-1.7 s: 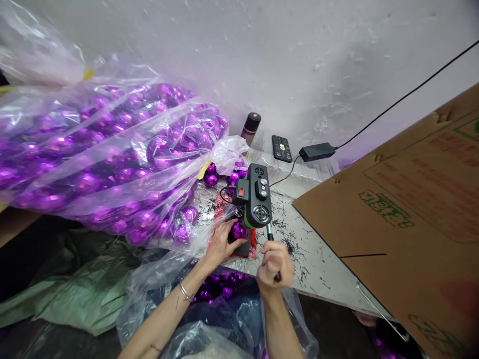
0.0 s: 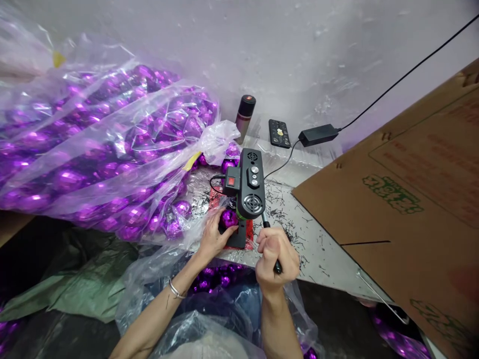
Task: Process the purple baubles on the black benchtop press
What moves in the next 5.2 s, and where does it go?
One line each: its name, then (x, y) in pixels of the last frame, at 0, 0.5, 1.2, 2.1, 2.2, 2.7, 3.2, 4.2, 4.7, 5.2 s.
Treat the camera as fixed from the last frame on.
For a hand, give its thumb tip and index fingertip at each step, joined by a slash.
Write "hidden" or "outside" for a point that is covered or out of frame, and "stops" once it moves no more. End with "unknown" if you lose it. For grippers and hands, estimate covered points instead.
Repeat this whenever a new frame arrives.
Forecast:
black press lever handle: (274, 253) (273, 255) (271, 257) (262, 258) (261, 257) (260, 258) (255, 255) (266, 256) stops
large clear bag of purple baubles: (106, 150) (106, 150) (106, 150) (106, 150) (106, 150) (106, 150) (106, 150) (106, 150) (89, 152) (97, 153)
left hand: (235, 226)/(226, 209) (237, 231)/(230, 212) (239, 232)/(232, 212) (239, 233)/(234, 214) (239, 233)/(234, 214) (238, 233)/(233, 214) (239, 233)/(233, 213) (193, 200)/(197, 196) (197, 162)/(199, 148) unknown
right hand: (267, 239)/(257, 255) (267, 241)/(257, 256) (265, 243)/(254, 256) (260, 253)/(247, 258) (260, 254)/(246, 258) (259, 258)/(246, 258) (255, 256)/(244, 257) (263, 244)/(250, 257) stops

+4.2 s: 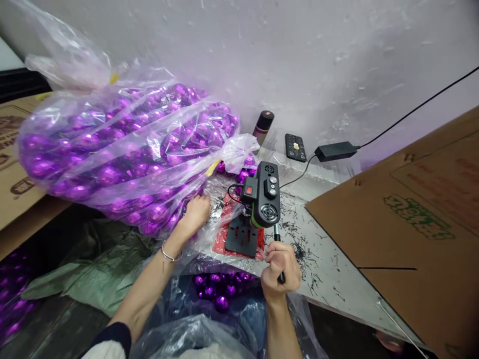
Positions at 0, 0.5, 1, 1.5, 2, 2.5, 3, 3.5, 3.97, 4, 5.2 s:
large clear bag of purple baubles: (131, 155) (130, 153) (136, 154) (144, 155) stops
purple faceted bauble: hidden hidden hidden hidden (226, 232) (240, 227) (246, 229) stops
left hand: (207, 203)/(211, 200) (214, 168)/(217, 155) unknown
right hand: (276, 252)/(263, 264) (275, 253)/(262, 263) (274, 253)/(261, 263) (274, 252)/(262, 263) (276, 252)/(262, 262) (275, 253)/(261, 262) (274, 253)/(261, 261) (273, 257)/(258, 263) (274, 258)/(260, 264) (274, 258)/(261, 264) (272, 263)/(258, 264)

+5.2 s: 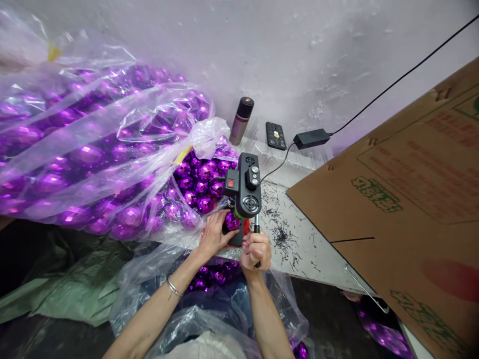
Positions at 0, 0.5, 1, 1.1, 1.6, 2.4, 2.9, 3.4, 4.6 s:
black press lever handle: (257, 251) (250, 249) (273, 244) (271, 244) (265, 248) (266, 248) (265, 248) (264, 249) (256, 251)
purple faceted bauble: (233, 221) (232, 222) (227, 233) (229, 257) hidden hidden hidden hidden hidden
purple faceted bauble: hidden hidden hidden hidden hidden (219, 222) (233, 220) stops
left hand: (236, 228)/(231, 212) (236, 228)/(231, 211) (230, 244)/(227, 223) (230, 264)/(225, 232) (208, 211)/(211, 197) (226, 228)/(218, 211) (236, 228)/(231, 210) stops
right hand: (257, 251)/(244, 253) (250, 250)/(241, 251) (270, 229)/(257, 247) (268, 232)/(254, 248) (262, 237)/(251, 251) (262, 237)/(251, 252) (261, 239)/(250, 252) (259, 241)/(248, 251) (255, 249)/(243, 253)

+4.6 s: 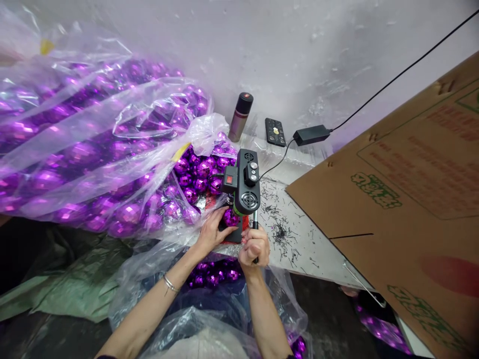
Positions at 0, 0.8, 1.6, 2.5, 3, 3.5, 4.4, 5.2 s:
black press lever handle: (255, 247) (269, 244) (265, 246) (274, 239) (272, 241) (271, 242) (257, 247) (249, 246)
purple faceted bauble: (231, 217) (222, 237) hidden hidden hidden hidden hidden hidden
purple faceted bauble: hidden hidden (190, 197) (220, 220) (227, 214) (230, 217) stops
left hand: (234, 225)/(229, 208) (224, 248)/(219, 221) (193, 200)/(192, 186) (224, 224)/(218, 209) (230, 221)/(225, 205) (234, 226)/(228, 209) stops
right hand: (254, 246)/(242, 249) (267, 230)/(254, 248) (263, 234)/(251, 251) (271, 222)/(258, 242) (268, 227)/(256, 244) (267, 230)/(256, 247) (257, 246)/(245, 250) (248, 246)/(239, 247)

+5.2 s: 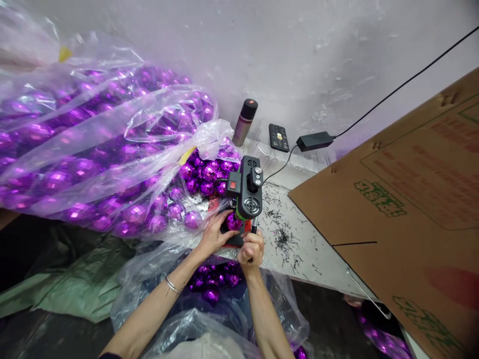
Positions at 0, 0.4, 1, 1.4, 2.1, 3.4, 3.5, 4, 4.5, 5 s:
black press lever handle: (251, 249) (277, 243) (268, 248) (269, 248) (269, 250) (259, 251) (258, 251) (277, 244) (268, 248) (275, 245)
purple faceted bauble: hidden hidden hidden (204, 205) (231, 220) (234, 221) (234, 221) (233, 221) (218, 271) hidden
left hand: (236, 230)/(232, 212) (235, 230)/(232, 212) (211, 192)/(209, 178) (209, 205)/(203, 193) (236, 226)/(230, 211) (238, 230)/(231, 211) (238, 229)/(232, 211) (235, 229)/(231, 211) (211, 202)/(210, 191) (213, 215)/(208, 199)
right hand: (250, 249)/(241, 250) (273, 231)/(259, 247) (266, 237)/(253, 252) (266, 237)/(254, 252) (264, 239)/(254, 251) (261, 252)/(246, 252) (259, 251)/(245, 252) (270, 234)/(258, 248) (264, 238)/(253, 253) (273, 231)/(259, 249)

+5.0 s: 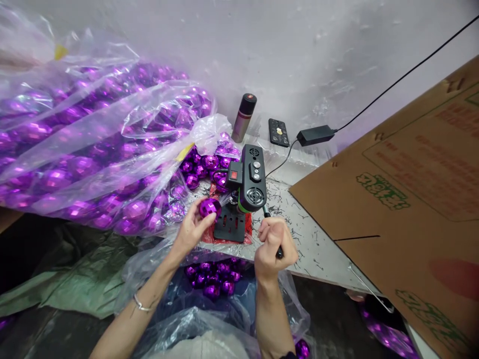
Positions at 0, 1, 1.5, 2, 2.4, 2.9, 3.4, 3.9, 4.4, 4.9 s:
black press lever handle: (275, 240) (275, 243) (272, 241) (272, 243) (271, 244) (260, 247) (260, 247) (253, 245) (274, 239) (269, 241)
purple faceted bauble: (210, 209) (230, 213) (224, 211) (231, 215) (234, 218) (233, 218) (235, 219) (234, 217) (234, 215) hidden
left hand: (213, 211)/(208, 196) (233, 221)/(227, 204) (227, 214)/(222, 202) (235, 222)/(230, 206) (239, 226)/(234, 208) (237, 225)/(233, 208) (238, 226)/(232, 208) (237, 224)/(232, 208) (237, 224)/(232, 206) (216, 223)/(215, 202)
right hand: (273, 226)/(258, 244) (271, 228)/(259, 246) (269, 229)/(257, 247) (268, 230)/(257, 247) (267, 232)/(255, 247) (261, 244)/(246, 249) (259, 246)/(246, 248) (249, 243)/(241, 245) (271, 227)/(257, 242) (268, 230)/(254, 244)

